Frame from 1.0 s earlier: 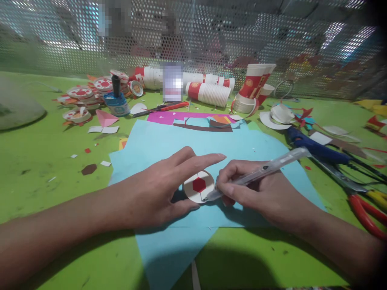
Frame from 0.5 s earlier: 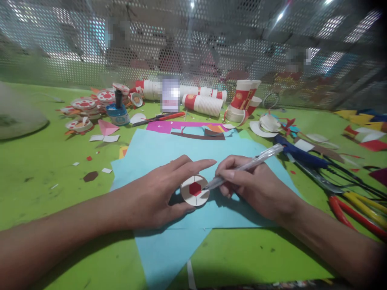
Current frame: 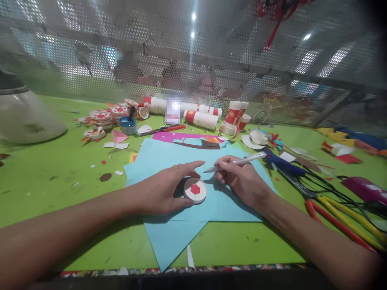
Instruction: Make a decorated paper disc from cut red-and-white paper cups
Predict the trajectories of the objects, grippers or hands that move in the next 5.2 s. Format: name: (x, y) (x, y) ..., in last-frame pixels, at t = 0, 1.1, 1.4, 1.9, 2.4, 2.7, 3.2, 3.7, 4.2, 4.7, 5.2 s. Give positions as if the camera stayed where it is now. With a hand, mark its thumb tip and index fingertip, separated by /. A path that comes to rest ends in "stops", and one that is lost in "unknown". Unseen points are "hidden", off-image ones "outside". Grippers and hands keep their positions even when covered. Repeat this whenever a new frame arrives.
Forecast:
translucent gray pen: (235, 164) (231, 172) (233, 175) (233, 177) stops
left hand: (193, 202)/(204, 163) (195, 211)/(201, 165) (195, 203)/(202, 163) (194, 202)/(203, 161) (193, 202)/(204, 159) (193, 202)/(204, 161) (192, 198)/(205, 163) stops
right hand: (219, 162)/(219, 167) (214, 177)/(215, 180) (211, 181)/(213, 185) (209, 186)/(211, 188) (209, 187)/(210, 189) (209, 186)/(210, 188) (208, 187)/(209, 189) (209, 187)/(211, 189) (210, 190)/(211, 191) (208, 187)/(210, 189) (208, 187)/(210, 190)

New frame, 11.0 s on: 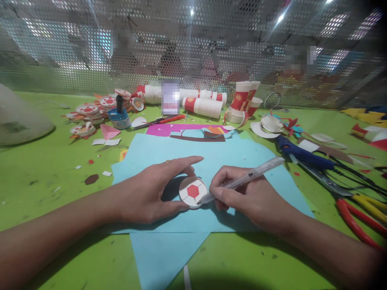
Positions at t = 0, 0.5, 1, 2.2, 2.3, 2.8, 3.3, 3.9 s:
translucent gray pen: (241, 181) (241, 179) (241, 179) (241, 179) (241, 179) (241, 181) (239, 179) (237, 171)
right hand: (212, 193)/(215, 197) (213, 192)/(213, 194) (212, 191)/(214, 195) (213, 191)/(214, 195) (212, 192)/(215, 195) (213, 193)/(215, 198) (212, 189)/(217, 195) (218, 175)/(221, 179)

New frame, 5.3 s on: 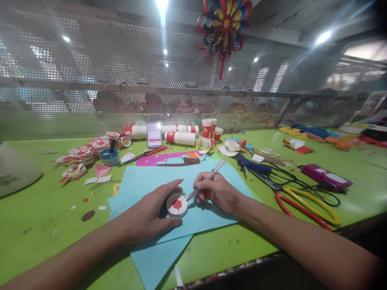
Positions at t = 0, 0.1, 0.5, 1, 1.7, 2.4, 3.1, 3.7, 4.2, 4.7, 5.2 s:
translucent gray pen: (206, 180) (205, 181) (204, 180) (211, 175) (210, 177) (206, 181) (207, 181) (206, 181) (203, 186) stops
left hand: (180, 220)/(183, 181) (181, 220)/(183, 181) (180, 215)/(184, 182) (165, 221)/(182, 181) (178, 216)/(181, 179) (181, 217)/(180, 179) (175, 221)/(179, 178) (174, 215)/(180, 178) (176, 217)/(179, 178) (176, 215)/(179, 178) (175, 213)/(180, 178)
right hand: (195, 187)/(198, 188) (195, 187)/(197, 189) (194, 180)/(196, 187) (195, 177)/(193, 178) (195, 181)/(196, 183) (193, 185)/(196, 189) (194, 184)/(198, 189) (193, 186)/(191, 188) (189, 189)/(192, 195) (188, 193)/(192, 198) (187, 194)/(191, 200)

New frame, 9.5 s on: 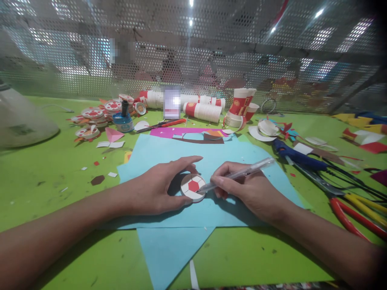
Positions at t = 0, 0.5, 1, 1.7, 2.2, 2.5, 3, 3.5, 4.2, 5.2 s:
left hand: (195, 200)/(202, 159) (194, 200)/(202, 159) (194, 200)/(203, 159) (190, 199)/(204, 161) (192, 199)/(206, 162) (191, 200)/(206, 162) (193, 199)/(209, 162) (192, 200)/(210, 163) (191, 201)/(214, 165) (196, 204)/(210, 163)
right hand: (212, 178)/(216, 187) (212, 179)/(216, 188) (212, 179)/(216, 187) (212, 179)/(216, 187) (211, 180)/(215, 188) (212, 182)/(217, 190) (213, 180)/(218, 189) (213, 183)/(218, 190) (212, 187)/(217, 194) (214, 180)/(217, 187)

